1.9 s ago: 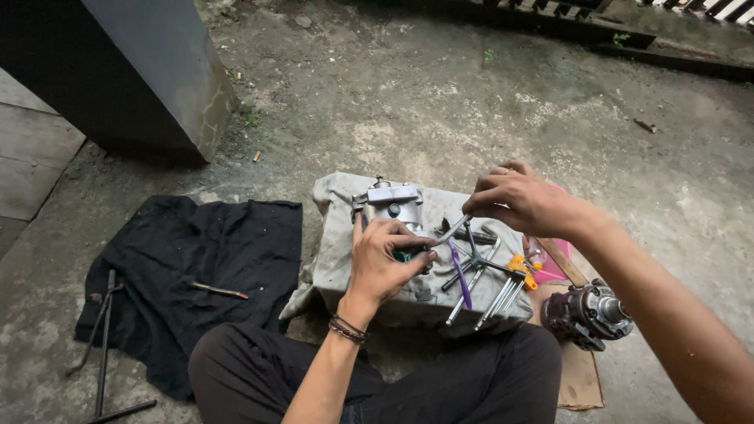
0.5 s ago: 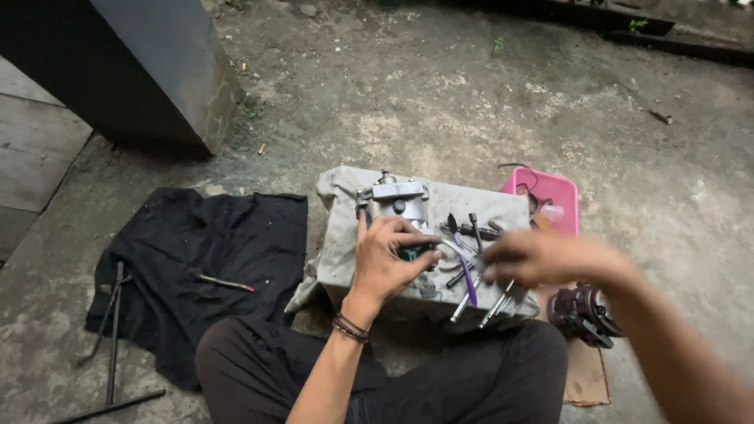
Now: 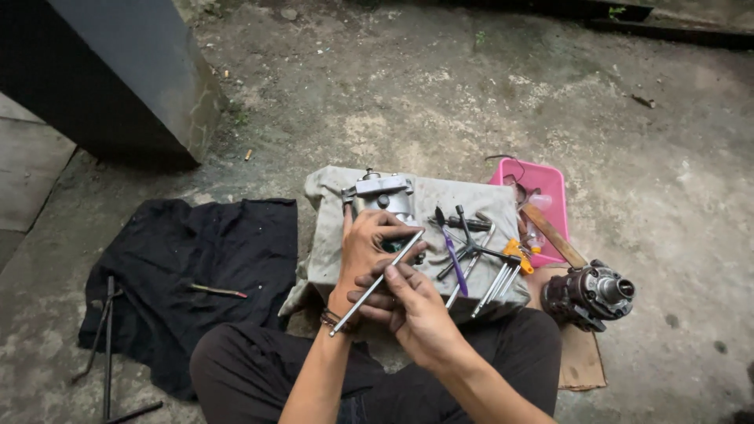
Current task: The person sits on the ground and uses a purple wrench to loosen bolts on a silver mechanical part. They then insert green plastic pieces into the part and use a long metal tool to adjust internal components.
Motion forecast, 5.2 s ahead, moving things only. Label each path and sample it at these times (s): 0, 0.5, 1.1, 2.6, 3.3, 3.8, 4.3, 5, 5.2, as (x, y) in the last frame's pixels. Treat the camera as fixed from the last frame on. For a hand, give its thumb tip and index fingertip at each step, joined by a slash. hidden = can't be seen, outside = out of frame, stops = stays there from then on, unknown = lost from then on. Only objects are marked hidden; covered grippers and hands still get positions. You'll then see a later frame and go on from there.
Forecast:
long silver hex key: (377, 283) (398, 281) (474, 221) (377, 286) (381, 286) (470, 252) (471, 216) (452, 196) (477, 221)
right hand: (393, 269)/(377, 268) (401, 292)/(383, 282) (470, 223)/(470, 224) (397, 263)/(379, 276) (399, 269)/(382, 268) (470, 265)/(465, 245) (480, 220)/(472, 218) (459, 198)/(448, 204) (475, 228)/(469, 229)

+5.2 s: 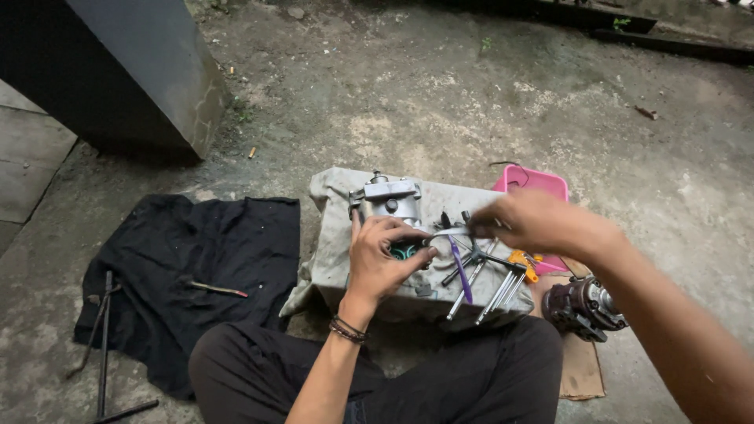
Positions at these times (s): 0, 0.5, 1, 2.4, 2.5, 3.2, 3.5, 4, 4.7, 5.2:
long silver hex key: (483, 226) (392, 296) (483, 249) (453, 194) (458, 199) (391, 291) (419, 309) (484, 234) (452, 188) (487, 236)
right hand: (481, 234)/(474, 235) (411, 276)/(398, 275) (499, 264)/(477, 236) (465, 195)/(450, 210) (471, 202)/(456, 213) (414, 268)/(398, 268) (422, 299)/(399, 288) (480, 236)/(472, 234) (458, 192)/(437, 205) (485, 247)/(471, 239)

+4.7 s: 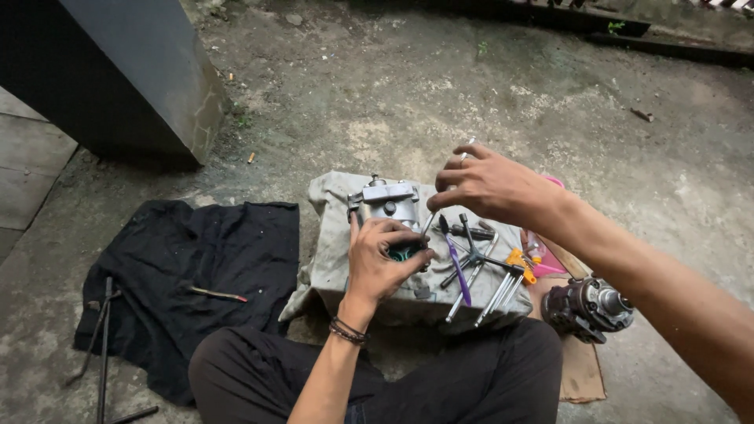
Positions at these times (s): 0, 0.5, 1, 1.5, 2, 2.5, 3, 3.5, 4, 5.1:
long silver hex key: (449, 188) (485, 236) (388, 302) (483, 252) (466, 205) (454, 193) (465, 288) (394, 308) (477, 241) (461, 307)
right hand: (454, 193)/(435, 206) (482, 247)/(469, 239) (411, 276)/(400, 272) (479, 257)/(468, 238) (466, 213)/(447, 219) (456, 202)/(441, 214) (451, 294)/(447, 273) (407, 296)/(394, 299) (474, 244)/(464, 240) (445, 283)/(450, 297)

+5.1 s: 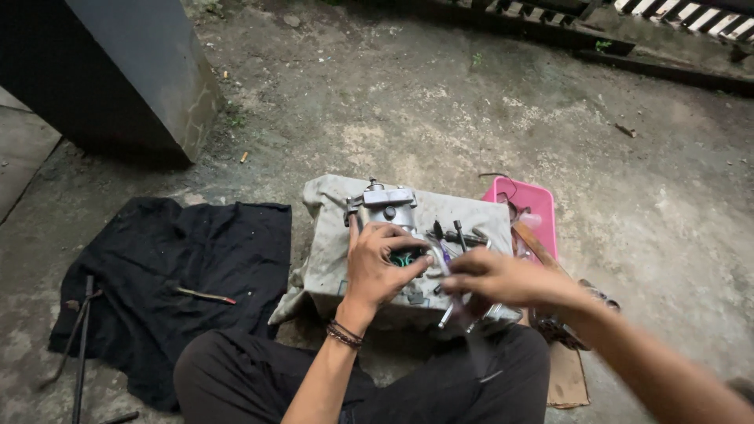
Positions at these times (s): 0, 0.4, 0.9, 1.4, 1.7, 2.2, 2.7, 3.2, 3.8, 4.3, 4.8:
long silver hex key: (461, 311) (412, 315) (480, 253) (468, 218) (455, 190) (455, 198) (446, 190) (472, 283) (445, 309) (476, 236) (458, 194)
right hand: (446, 286)/(450, 301) (428, 283)/(410, 281) (480, 262)/(466, 240) (468, 220)/(456, 227) (458, 204)/(442, 215) (464, 204)/(440, 216) (452, 208)/(435, 217) (465, 275)/(451, 263) (442, 301)/(429, 281) (472, 234)/(458, 238) (461, 205)/(444, 217)

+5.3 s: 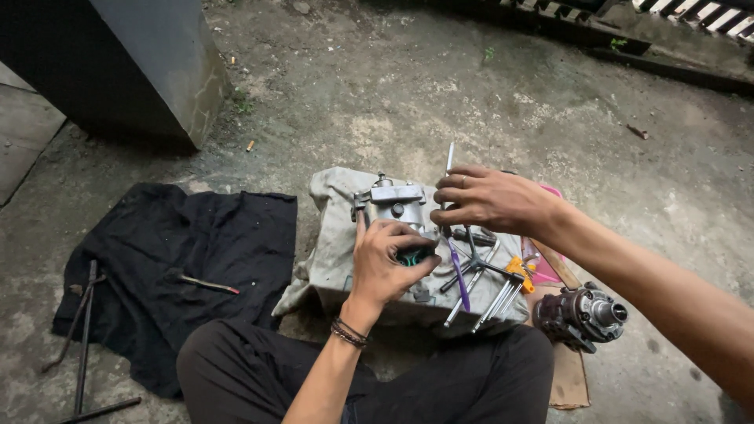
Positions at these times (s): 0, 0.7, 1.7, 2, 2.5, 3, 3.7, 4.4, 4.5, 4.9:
long silver hex key: (447, 191) (433, 320) (473, 205) (450, 188) (451, 187) (444, 186) (421, 317) (492, 251) (489, 240) (479, 215)
right hand: (451, 211)/(439, 214) (439, 282)/(428, 289) (469, 215)/(456, 220) (450, 207)/(436, 215) (451, 207)/(436, 214) (449, 210)/(436, 213) (429, 277)/(413, 279) (482, 255)/(473, 245) (481, 242)/(471, 241) (468, 225)/(458, 229)

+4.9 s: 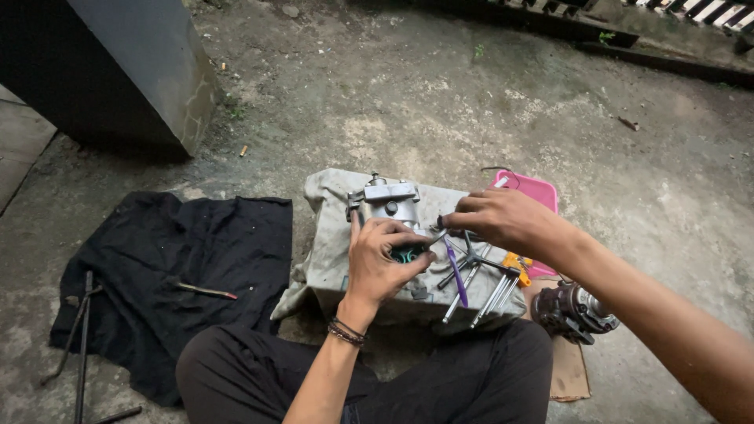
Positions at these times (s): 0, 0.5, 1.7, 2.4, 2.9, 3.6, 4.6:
long silver hex key: (472, 208) (449, 191) (472, 280) (482, 232) (474, 207) (451, 190) (482, 229)
right hand: (462, 219)/(452, 223) (449, 210)/(435, 214) (466, 275)/(450, 262) (480, 231)/(473, 238) (468, 216)/(462, 225) (459, 199)/(437, 213) (476, 233)/(461, 238)

